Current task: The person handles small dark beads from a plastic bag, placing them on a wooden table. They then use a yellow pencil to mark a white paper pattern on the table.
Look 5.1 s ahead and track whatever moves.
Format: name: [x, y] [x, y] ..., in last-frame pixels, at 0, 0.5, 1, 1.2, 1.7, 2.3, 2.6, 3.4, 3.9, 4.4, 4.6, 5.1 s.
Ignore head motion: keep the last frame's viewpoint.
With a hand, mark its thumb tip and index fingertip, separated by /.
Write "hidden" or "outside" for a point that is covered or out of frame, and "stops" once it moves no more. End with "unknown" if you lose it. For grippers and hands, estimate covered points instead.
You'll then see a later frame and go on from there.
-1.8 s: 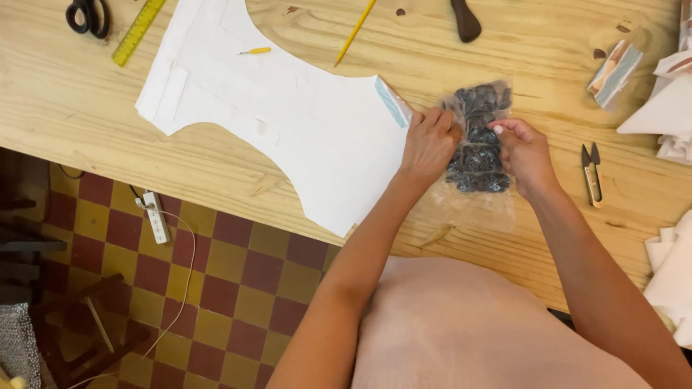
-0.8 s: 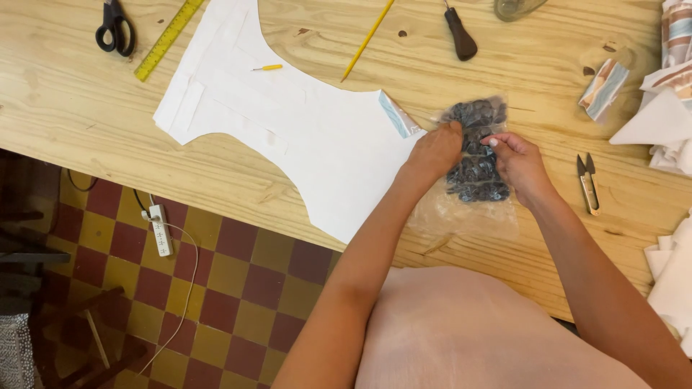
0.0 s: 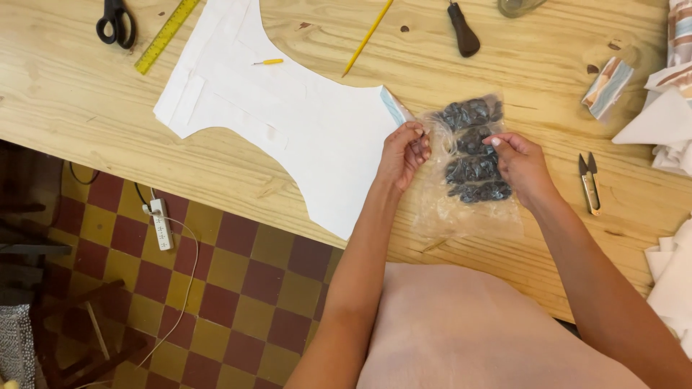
clear plastic bag of dark snap beads: [472, 160] [470, 169] [470, 169] [470, 169] [470, 169] [470, 169] [470, 159] [486, 157] stops
handful of dark snap beads: hidden [500, 171] [492, 167] [495, 163] [505, 157] [529, 160] [533, 168] [537, 178] [543, 182] [515, 164] [515, 163] [531, 173]
left hand: [421, 132]/[422, 128] [484, 151]/[496, 147] [487, 159]/[506, 135] [490, 149]/[499, 133] [491, 147]/[502, 135] [429, 118]/[435, 112] [441, 150]/[445, 148] [470, 144]/[470, 137] [467, 137]/[460, 143] [507, 153]/[512, 154] [509, 159]/[514, 151] [453, 147]/[453, 139]
right hand: [496, 139]/[488, 138] [490, 134]/[491, 145] [490, 136]/[482, 136] [498, 129]/[487, 127] [516, 123]/[486, 113] [527, 112]/[539, 136] [532, 117]/[546, 151] [534, 130]/[549, 161] [543, 133]/[557, 165] [519, 128]/[508, 133] [518, 125]/[504, 128] [526, 135]/[531, 160]

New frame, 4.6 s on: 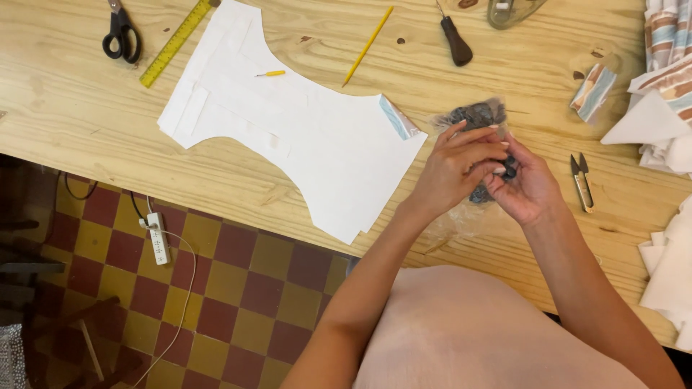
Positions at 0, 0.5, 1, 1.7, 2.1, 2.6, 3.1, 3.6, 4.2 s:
clear plastic bag of dark snap beads: [476, 121] [476, 121] [476, 121] [476, 121] [476, 121] [476, 121] [476, 121] [476, 121] [476, 158]
handful of dark snap beads: [508, 169] [523, 178] [493, 150] outside outside outside outside hidden hidden
left hand: [503, 165]/[507, 157] [449, 155]/[449, 148] [410, 125]/[413, 125] outside outside outside [341, 11]/[345, 5] [365, 107]/[370, 97] [440, 114]/[411, 112]
right hand: [509, 134]/[496, 137] [517, 142]/[523, 166] [459, 141]/[477, 152] outside outside outside outside [473, 85]/[466, 77] [415, 225]/[429, 197]

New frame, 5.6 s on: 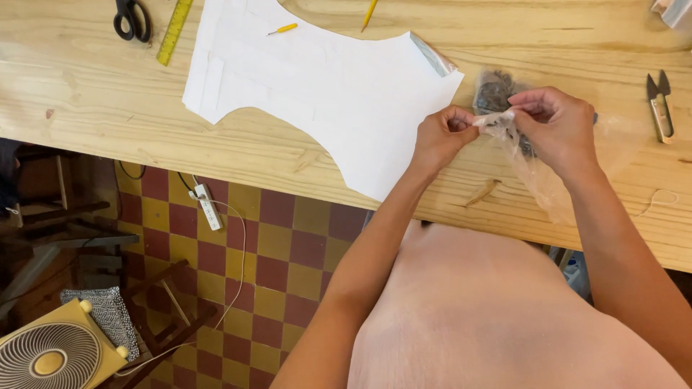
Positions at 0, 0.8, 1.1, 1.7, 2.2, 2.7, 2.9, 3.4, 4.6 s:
clear plastic bag of dark snap beads: [519, 140] [528, 138] [524, 142] [534, 134] [534, 134] [533, 121] stops
small thread snips: [660, 105] [660, 105] [660, 105] [659, 97] [678, 79] [507, 146] [500, 139] [494, 141] [493, 134]
left hand: [482, 128]/[476, 126] [498, 106]/[483, 113] [497, 112]/[498, 112] [454, 140]/[462, 131] [464, 138]/[468, 138] [460, 135]/[464, 137] [456, 129]/[465, 122] [455, 121]/[471, 113] [466, 124]/[472, 115]
right hand: [515, 111]/[512, 103] [521, 110]/[520, 105] [517, 128]/[520, 108] [654, 106]/[691, 86] [668, 92]/[677, 82] [496, 154]/[503, 122] [497, 148]/[495, 117] [493, 147]/[492, 127] [480, 138]/[481, 130]

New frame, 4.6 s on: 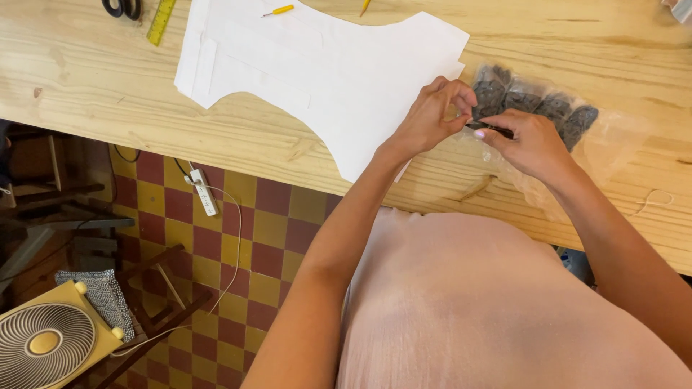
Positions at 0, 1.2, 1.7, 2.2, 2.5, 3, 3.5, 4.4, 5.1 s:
clear plastic bag of dark snap beads: [535, 112] [540, 115] [543, 130] [543, 135] [521, 133] [540, 123] [536, 120] stops
small thread snips: [492, 129] [489, 127] [633, 58] [641, 56] stops
left hand: [465, 117]/[472, 108] [465, 109]/[453, 93] [466, 142]/[469, 121] [442, 136]/[450, 130] [450, 147]/[466, 141] [465, 138]/[463, 140] [467, 147]/[473, 134] [467, 141]/[463, 138] [464, 134]/[468, 128]
right hand: [479, 132]/[481, 123] [481, 129]/[482, 122] [616, 58]/[636, 38] [634, 54]/[651, 26] [526, 107]/[521, 98] [475, 140]/[474, 134] [489, 130]/[487, 123] [491, 127]/[491, 123] [492, 123]/[489, 119]

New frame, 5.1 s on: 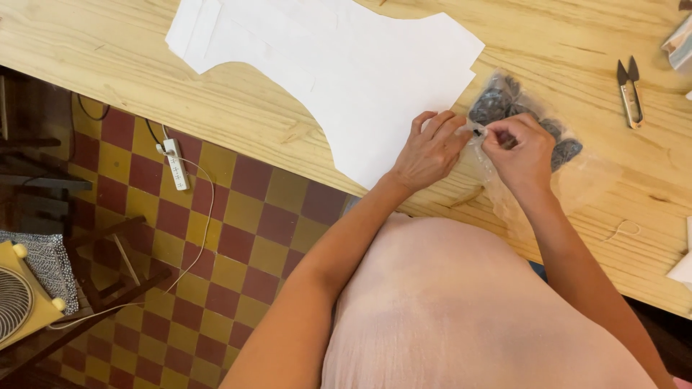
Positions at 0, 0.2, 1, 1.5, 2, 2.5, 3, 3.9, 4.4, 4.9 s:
clear plastic bag of dark snap beads: [528, 135] [527, 134] [521, 141] [522, 143] [519, 141] [520, 139] [517, 140] [558, 134] [564, 141] [564, 141]
handful of dark snap beads: hidden hidden hidden hidden hidden [448, 119] [452, 122] [471, 96] [478, 101] [484, 99]
left hand: [463, 140]/[468, 134] [468, 136]/[473, 126] [483, 122]/[498, 108] [482, 110]/[490, 101] [477, 122]/[476, 119] [455, 109]/[463, 109] [454, 123]/[458, 113] [475, 96]/[500, 61] [472, 70]/[517, 63] [460, 47]/[523, 61]
right hand: [489, 134]/[488, 129] [483, 133]/[482, 128] [501, 129]/[507, 115] [503, 131]/[504, 113] [502, 126]/[503, 111] [501, 125]/[501, 110] [501, 126]/[502, 111] [574, 87]/[574, 67] [517, 82]/[523, 64] [534, 74]/[540, 54]

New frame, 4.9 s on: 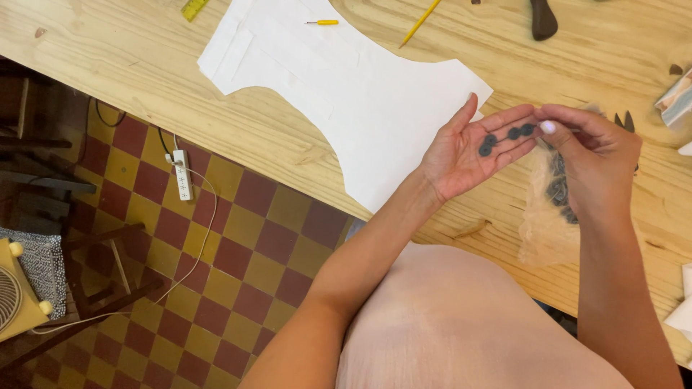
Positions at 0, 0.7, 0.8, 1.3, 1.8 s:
clear plastic bag of dark snap beads: [557, 186] [557, 186] [557, 186] [584, 175] [583, 181]
single dark snap bead: [528, 129] [601, 139] [618, 145] [534, 148] hidden
left hand: [476, 94]/[532, 110] [503, 117]/[527, 130] [495, 121]/[490, 142] [524, 148]/[524, 151] [527, 150]/[522, 156]
right hand: [542, 123]/[548, 106] [593, 144]/[611, 132] [610, 152]/[627, 139] [533, 151]/[541, 141] [527, 157]/[538, 151]

